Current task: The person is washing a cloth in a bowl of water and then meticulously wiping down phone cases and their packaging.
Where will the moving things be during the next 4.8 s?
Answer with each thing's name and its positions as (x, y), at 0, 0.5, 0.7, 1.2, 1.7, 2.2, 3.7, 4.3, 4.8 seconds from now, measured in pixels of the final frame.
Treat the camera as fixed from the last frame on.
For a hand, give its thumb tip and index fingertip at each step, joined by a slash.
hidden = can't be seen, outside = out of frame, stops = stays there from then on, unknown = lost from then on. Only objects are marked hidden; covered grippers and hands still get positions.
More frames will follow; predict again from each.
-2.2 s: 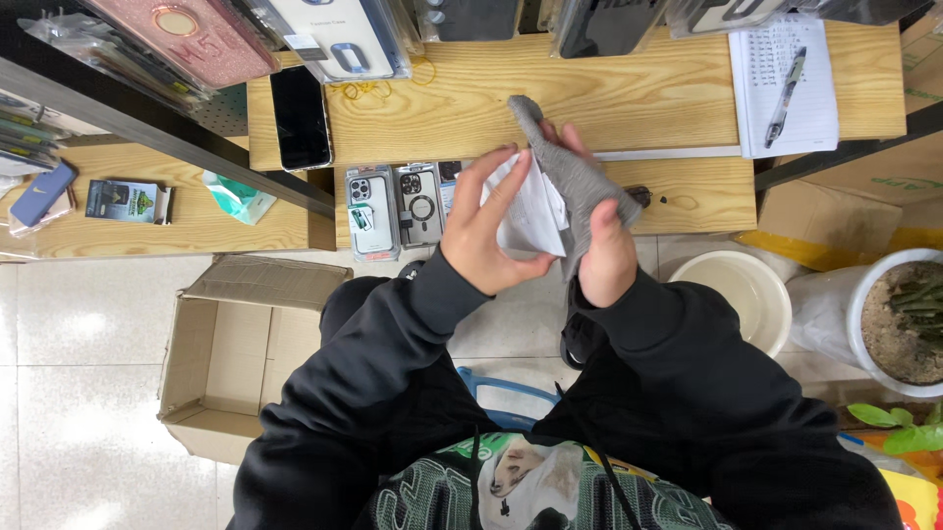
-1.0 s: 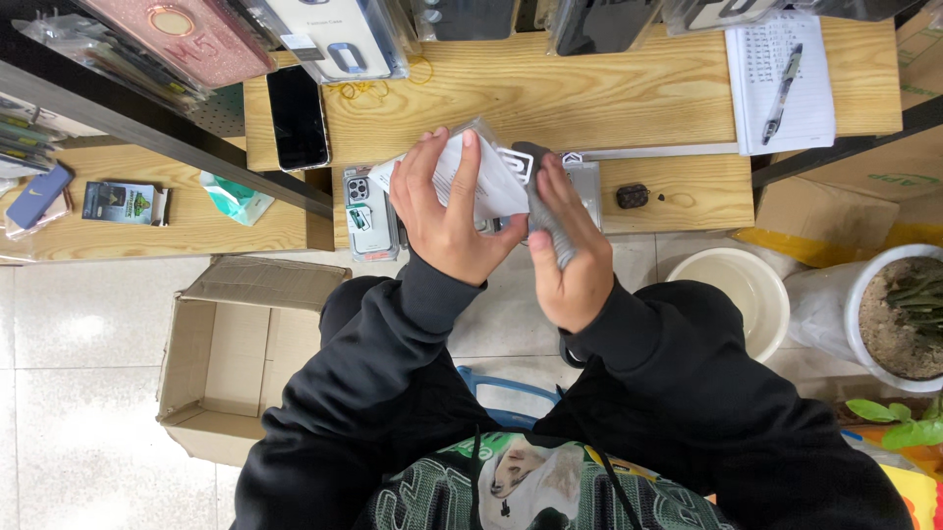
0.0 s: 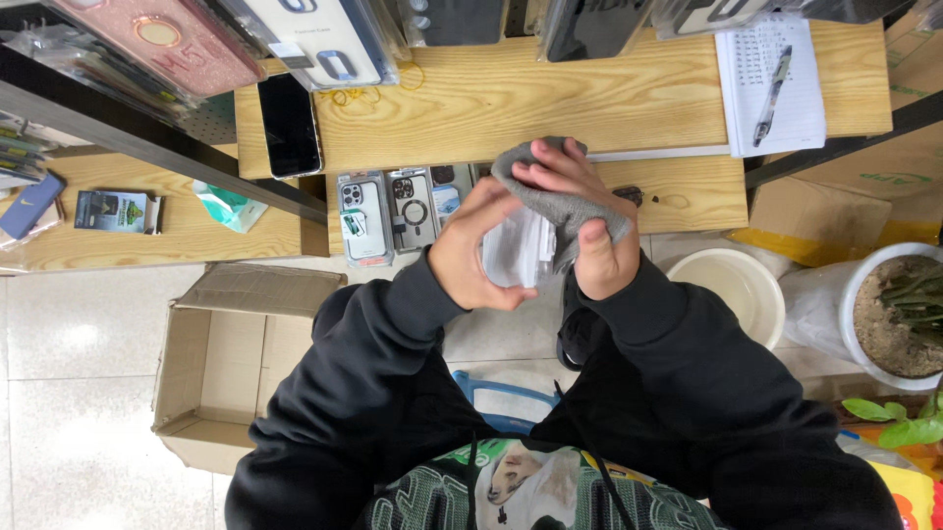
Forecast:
clear phone case package: (519, 247) (523, 242) (512, 222) (449, 160) (475, 200) (479, 210) (448, 171) (500, 253) (469, 199)
gray cleaning cloth: (560, 199) (577, 194) (574, 181) (549, 240) (551, 187) (507, 172) (514, 219) (511, 163) (473, 233)
left hand: (534, 306)/(541, 197) (535, 310)/(545, 192) (536, 275)/(515, 162) (486, 197)/(418, 111) (512, 242)/(497, 154) (518, 254)/(501, 177) (486, 207)/(423, 122) (478, 193)/(521, 164) (408, 164)/(499, 148)
right hand: (598, 232)/(529, 176) (620, 194)/(552, 151) (627, 184)/(560, 140) (593, 223)/(531, 202) (574, 198)/(542, 139) (516, 219)/(507, 163) (520, 259)/(490, 210) (502, 263)/(499, 158) (452, 309)/(421, 255)

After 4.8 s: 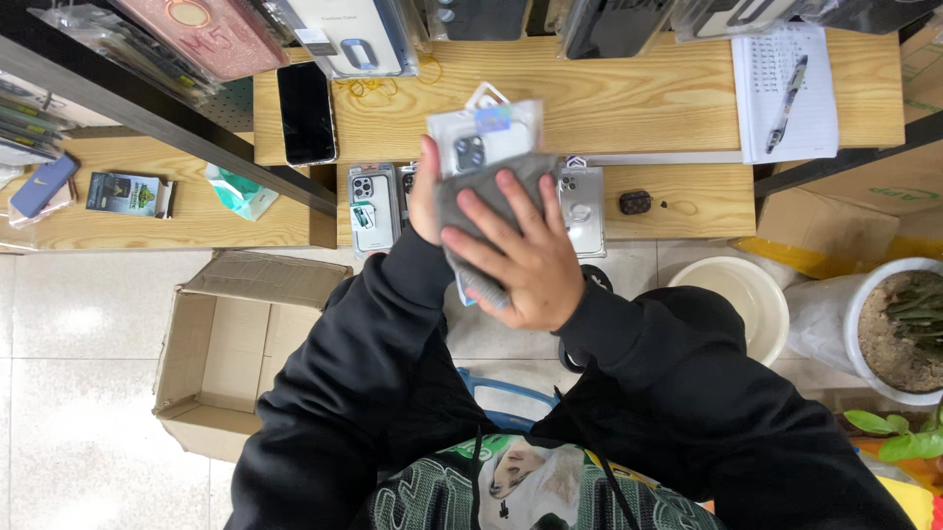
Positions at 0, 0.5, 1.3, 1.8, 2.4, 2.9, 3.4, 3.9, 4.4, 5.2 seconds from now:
clear phone case package: (486, 188) (420, 153) (502, 199) (443, 174) (463, 188) (514, 230) (463, 178) (525, 242) (465, 182) (409, 151)
gray cleaning cloth: (489, 221) (539, 266) (505, 228) (477, 288) (622, 173) (563, 214) (528, 298) (613, 205) (544, 269) (563, 240)
left hand: (428, 150)/(517, 139) (330, 119)/(438, 92) (452, 167)/(531, 165) (362, 135)/(461, 104) (398, 147)/(463, 118) (455, 154)/(512, 153) (404, 131)/(456, 124) (467, 167)/(495, 158) (391, 131)/(439, 127) (360, 156)/(410, 97)
right hand: (465, 295)/(438, 240) (544, 271)/(501, 237) (464, 319)/(449, 245) (464, 363)/(429, 313) (684, 173)/(609, 128) (595, 311)/(542, 213) (593, 393)/(519, 315) (675, 251)/(605, 163) (584, 331)/(514, 260) (630, 209)/(629, 196)

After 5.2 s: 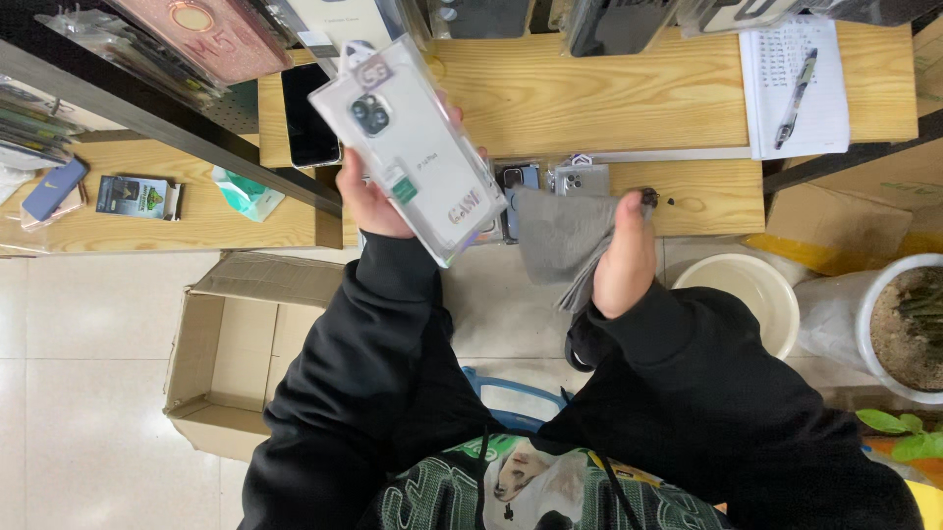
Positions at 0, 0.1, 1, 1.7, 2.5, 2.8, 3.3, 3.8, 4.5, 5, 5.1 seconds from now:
clear phone case package: (411, 152) (438, 154) (453, 172) (517, 209) (426, 177) (448, 181) (432, 185) (467, 181) (446, 186) (441, 189) (451, 183)
gray cleaning cloth: (567, 238) (593, 208) (486, 268) (544, 183) (556, 275) (532, 231) (528, 223) (514, 241) (541, 217) (552, 240) (559, 245)
left hand: (363, 158)/(412, 98) (412, 156)/(420, 102) (425, 149)/(429, 132) (529, 194)/(492, 147) (370, 91)/(398, 109) (386, 128)/(419, 126) (359, 146)/(400, 143) (391, 139)/(412, 148) (363, 162)/(406, 159) (347, 174)/(390, 115) (362, 172)/(395, 108)
right hand: (634, 207)/(634, 194) (651, 194)/(628, 187) (494, 349)/(463, 292) (558, 264)/(525, 188) (571, 271)/(536, 246) (551, 328)/(505, 253) (527, 285)/(506, 233) (493, 334)/(483, 245) (533, 268)/(523, 211) (579, 201)/(577, 212) (573, 192)/(563, 204)

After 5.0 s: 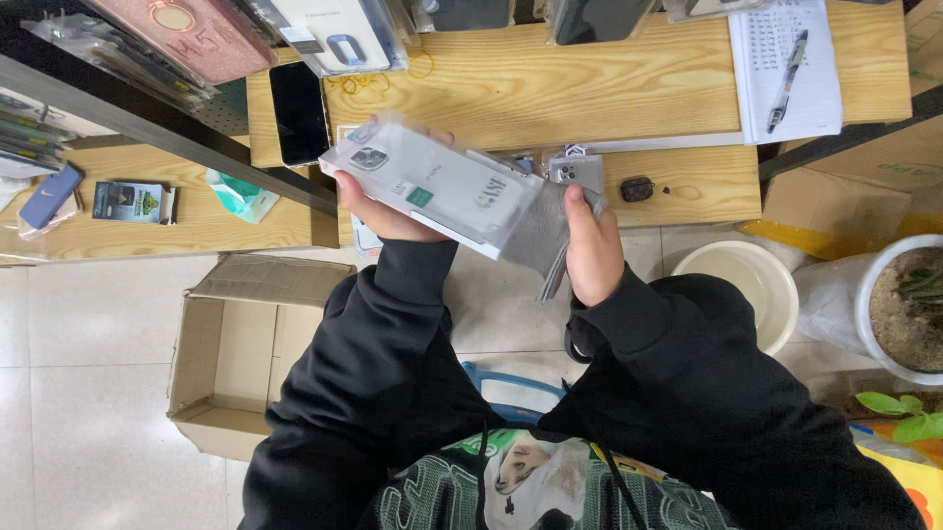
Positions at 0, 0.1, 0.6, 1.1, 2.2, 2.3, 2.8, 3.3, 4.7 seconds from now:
clear phone case package: (432, 184) (441, 178) (487, 163) (483, 191) (485, 201) (490, 205) (521, 268) (507, 224) (439, 173)
gray cleaning cloth: (545, 233) (552, 237) (569, 219) (495, 246) (489, 259) (490, 251) (543, 183) (581, 171) (546, 196)
left hand: (336, 172)/(378, 112) (350, 170)/(382, 104) (425, 144)/(434, 144) (412, 174)/(486, 142) (407, 175)/(478, 140) (425, 182)/(483, 153) (495, 208)/(540, 184) (438, 185)/(496, 150) (340, 148)/(434, 86)
right hand: (570, 193)/(570, 204) (564, 184)/(555, 196) (542, 232)/(555, 205) (479, 338)/(449, 280) (472, 351)/(438, 295) (471, 339)/(439, 284) (516, 256)/(504, 188) (619, 173)/(601, 142) (593, 192)/(556, 175)

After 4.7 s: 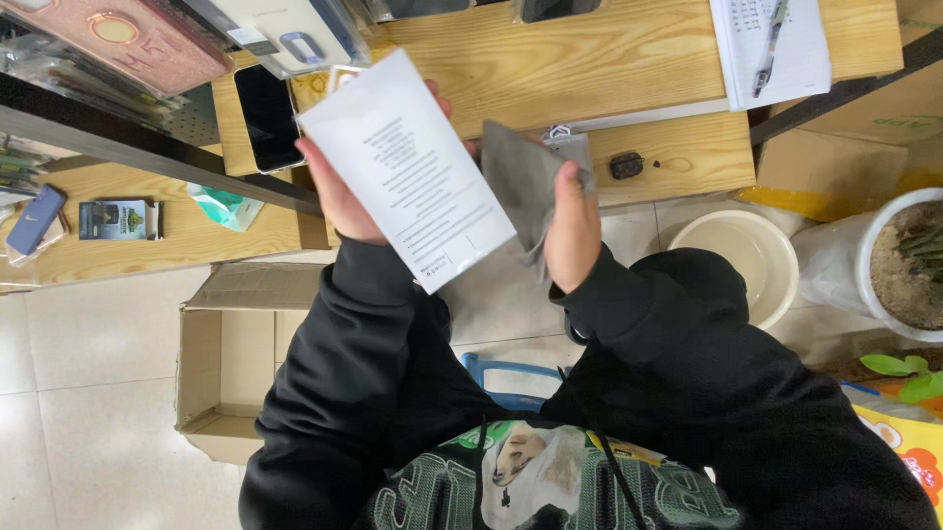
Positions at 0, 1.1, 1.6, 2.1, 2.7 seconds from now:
clear phone case package: (408, 169) (395, 166) (421, 183) (425, 169) (504, 190)
gray cleaning cloth: (525, 184) (552, 245) (486, 252) (550, 195) (550, 202)
left hand: (300, 152)/(394, 79) (293, 151)/(365, 105) (345, 177)/(369, 124) (397, 209)/(364, 121) (537, 229)/(479, 133)
right hand: (571, 176)/(534, 160) (584, 265)/(533, 221) (476, 327)/(447, 266) (585, 177)/(575, 192) (572, 240)/(533, 167)

